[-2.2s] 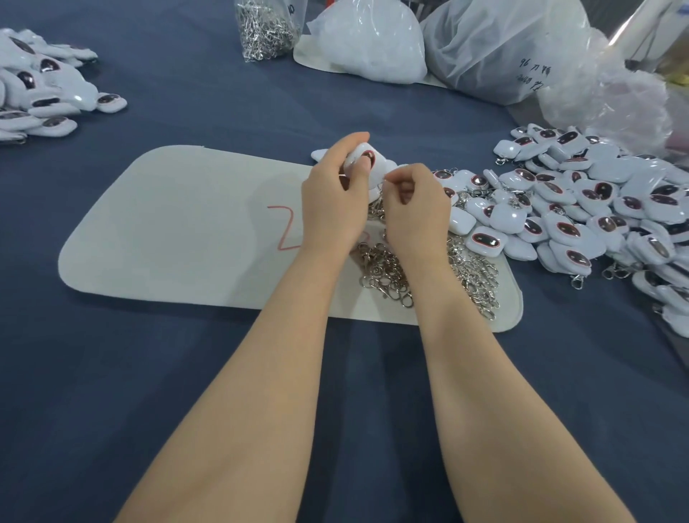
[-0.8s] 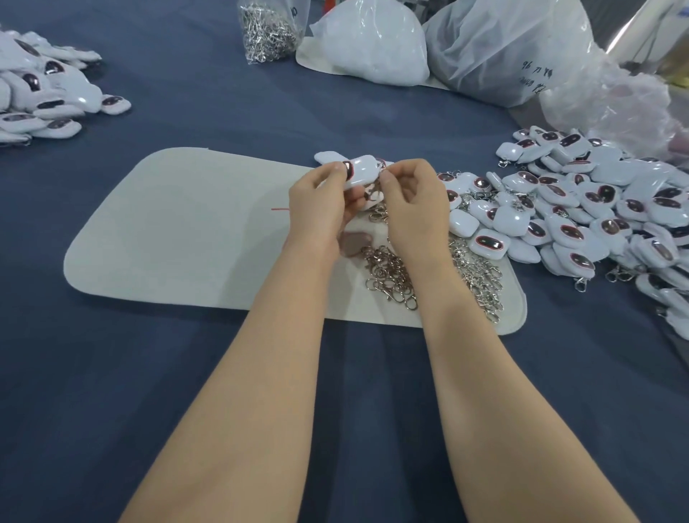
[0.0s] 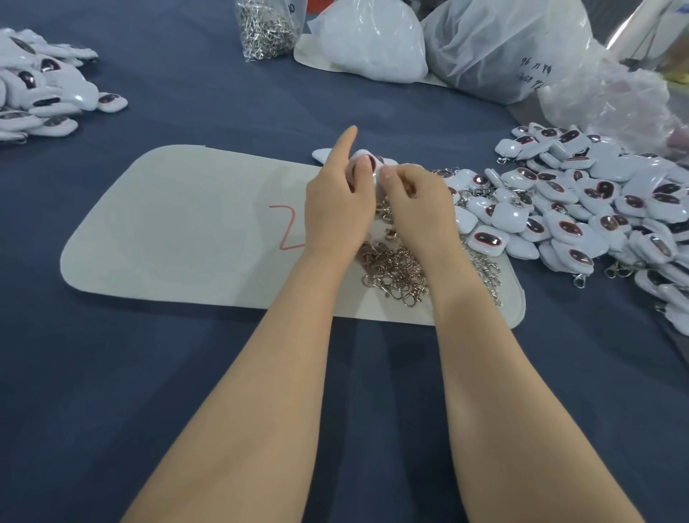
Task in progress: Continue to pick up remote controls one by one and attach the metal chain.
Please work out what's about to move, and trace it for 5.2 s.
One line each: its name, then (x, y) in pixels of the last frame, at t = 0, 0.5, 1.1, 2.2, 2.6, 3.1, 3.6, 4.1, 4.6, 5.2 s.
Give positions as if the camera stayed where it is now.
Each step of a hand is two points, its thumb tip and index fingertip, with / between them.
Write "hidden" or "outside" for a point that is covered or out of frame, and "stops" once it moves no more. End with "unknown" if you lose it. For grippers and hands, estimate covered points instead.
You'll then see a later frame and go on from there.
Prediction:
white remote control with dark red button: (366, 166) (490, 185) stops
white remote control with dark red button: hidden (399, 192) (395, 202) (349, 181) (346, 171) (349, 171) (349, 170) (343, 165) (350, 164) (344, 163)
metal keychain clasp: hidden hidden hidden (387, 185) (409, 155) (401, 165) (393, 171) (373, 182) (377, 185) (374, 179)
left hand: (358, 150)/(353, 122) (362, 198)/(365, 182) (356, 188)/(355, 185) (359, 170)/(368, 164) (386, 174)/(383, 171) (383, 183)/(385, 178) (378, 183)/(380, 184) (361, 177)/(366, 183) (367, 178)/(368, 183) (359, 173)/(365, 176)
right hand: (384, 166)/(375, 192) (410, 187)/(403, 167) (386, 205)/(395, 187) (391, 184)/(387, 182) (406, 162)/(403, 160) (400, 167)/(403, 166) (393, 170)/(401, 170) (378, 182)/(377, 173) (384, 190)/(381, 180) (376, 181)/(379, 173)

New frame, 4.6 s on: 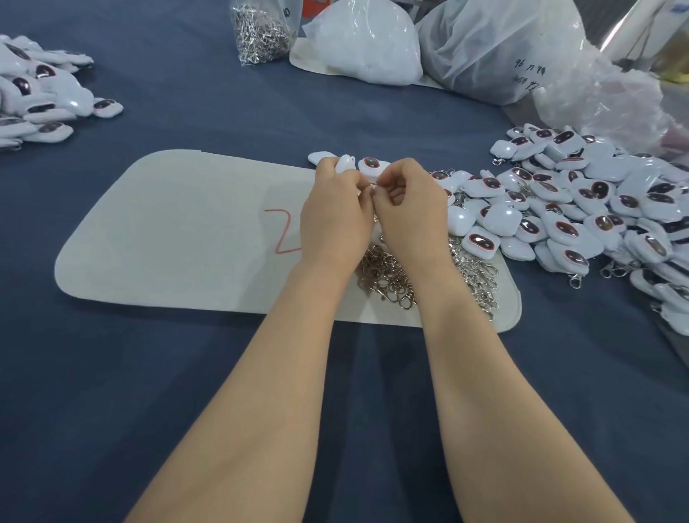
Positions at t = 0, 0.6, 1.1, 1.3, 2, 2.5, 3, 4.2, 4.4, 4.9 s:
white remote control with dark red button: (346, 168) (339, 167) (339, 172) (340, 170) (343, 172) (365, 185) (366, 188) (356, 179) (354, 182) (357, 169)
metal keychain clasp: (372, 189) (370, 182) (367, 187) (366, 187) (368, 187) (388, 189) (389, 188) (377, 174) (373, 190) (374, 196)
left hand: (363, 182)/(363, 186) (355, 177)/(360, 180) (355, 180)/(361, 183) (356, 180)/(362, 182) (353, 182)/(363, 184) (371, 181)/(357, 163) (377, 187)/(374, 167) (361, 169)/(365, 167) (360, 174)/(360, 167) (361, 167)/(365, 139)
right hand: (380, 193)/(376, 183) (371, 184)/(375, 177) (372, 186)/(373, 179) (373, 184)/(375, 182) (375, 187)/(372, 184) (399, 187)/(399, 179) (399, 189)/(395, 182) (380, 163)/(375, 164) (382, 167)/(379, 171) (384, 179)/(379, 190)

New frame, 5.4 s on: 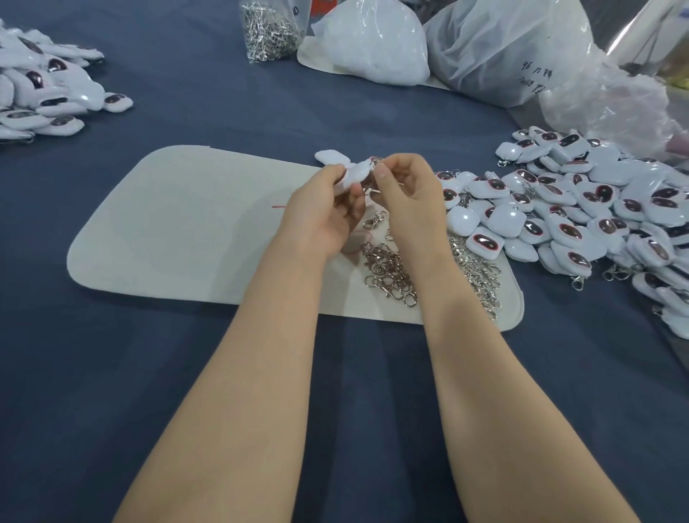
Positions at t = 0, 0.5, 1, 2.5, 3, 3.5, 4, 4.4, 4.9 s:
white remote control with dark red button: (354, 176) (357, 176) (357, 162) (353, 176) (369, 155) (350, 168) (350, 168) (376, 164) (552, 193)
metal keychain clasp: (372, 177) (376, 197) (383, 170) (368, 184) (380, 190) (374, 187) (377, 201) (382, 186) hidden
left hand: (348, 172)/(355, 169) (346, 166)/(351, 167) (345, 152)/(345, 146) (347, 172)/(355, 174) (371, 154)/(377, 135) (338, 160)/(341, 159) (341, 158)/(342, 148) (371, 155)/(370, 140) (373, 201)/(357, 190)
right hand: (377, 170)/(378, 170) (373, 176)/(376, 186) (381, 177)/(385, 173) (372, 173)/(374, 170) (381, 179)/(380, 183) (377, 178)/(378, 175) (373, 183)/(378, 187) (377, 171)/(376, 177) (407, 200)/(414, 186)

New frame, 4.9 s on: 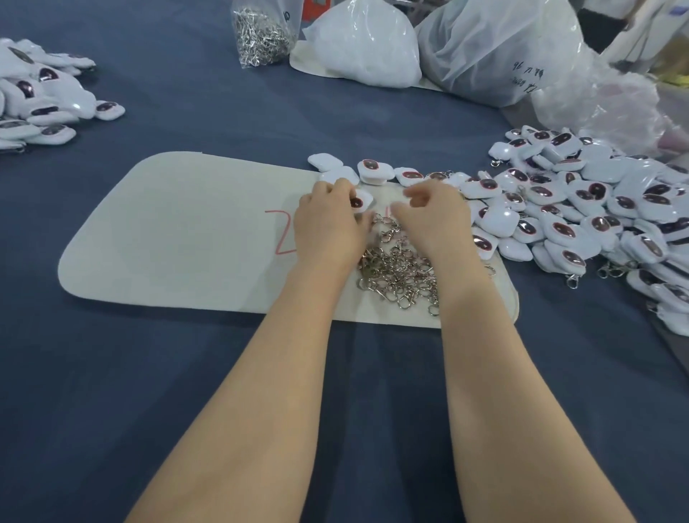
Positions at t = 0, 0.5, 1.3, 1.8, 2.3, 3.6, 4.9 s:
white remote control with dark red button: (358, 201) (359, 204) (347, 192) (346, 183) (339, 177) (342, 175) (339, 172)
metal keychain clasp: hidden (391, 216) (396, 168) (393, 168) (377, 188) (369, 188) (367, 187)
left hand: (366, 203)/(350, 192) (365, 202)/(352, 196) (345, 180)/(347, 177) (389, 187)/(384, 187) (363, 178)/(364, 186) (363, 184)/(364, 193) (353, 182)/(358, 187)
right hand: (400, 202)/(407, 188) (402, 213)/(395, 220) (395, 177)/(394, 176) (395, 179)/(398, 154) (389, 188)/(393, 177) (382, 188)/(371, 180) (372, 185)/(373, 187)

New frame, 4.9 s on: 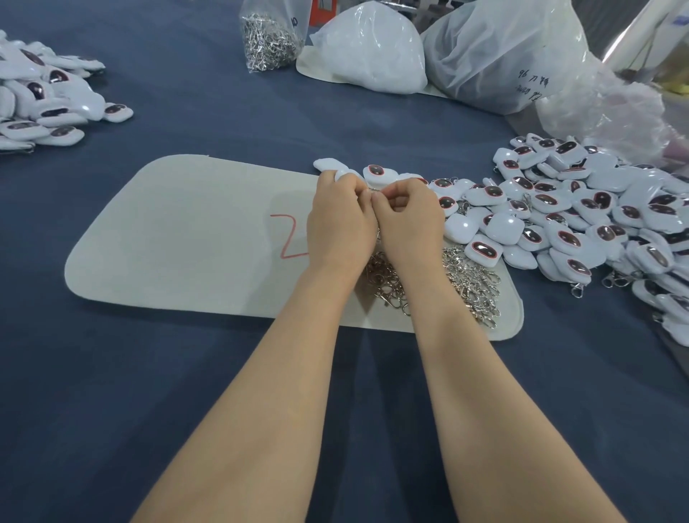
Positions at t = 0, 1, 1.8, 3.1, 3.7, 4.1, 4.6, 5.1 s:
white remote control with dark red button: (346, 178) (349, 182) (364, 195) (358, 190) (359, 181) (354, 188) stops
metal keychain clasp: (372, 193) (372, 194) (382, 203) (376, 185) (375, 213) (375, 182) (371, 175) (369, 182)
left hand: (359, 187)/(364, 192) (358, 187)/(367, 194) (371, 186)/(373, 174) (358, 183)/(365, 179) (364, 173)/(367, 160) (353, 182)/(364, 182) (355, 182)/(363, 184) (352, 187)/(361, 188)
right hand: (377, 191)/(378, 193) (378, 194)/(379, 192) (393, 197)/(390, 197) (379, 187)/(377, 177) (389, 188)/(379, 194) (383, 183)/(379, 180) (377, 177)/(372, 171) (375, 177)/(376, 178)

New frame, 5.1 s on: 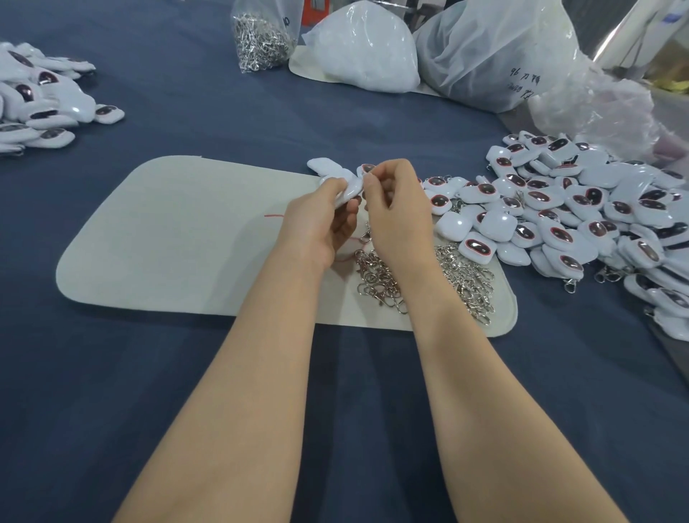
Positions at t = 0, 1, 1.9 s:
white remote control with dark red button: (347, 191) (372, 180) (357, 175)
metal keychain clasp: (363, 181) (385, 199) (380, 201)
left hand: (346, 186)/(355, 187) (377, 175)/(386, 163) (361, 168)/(366, 154)
right hand: (369, 176)/(370, 177) (388, 191)/(387, 204) (382, 184)/(380, 193)

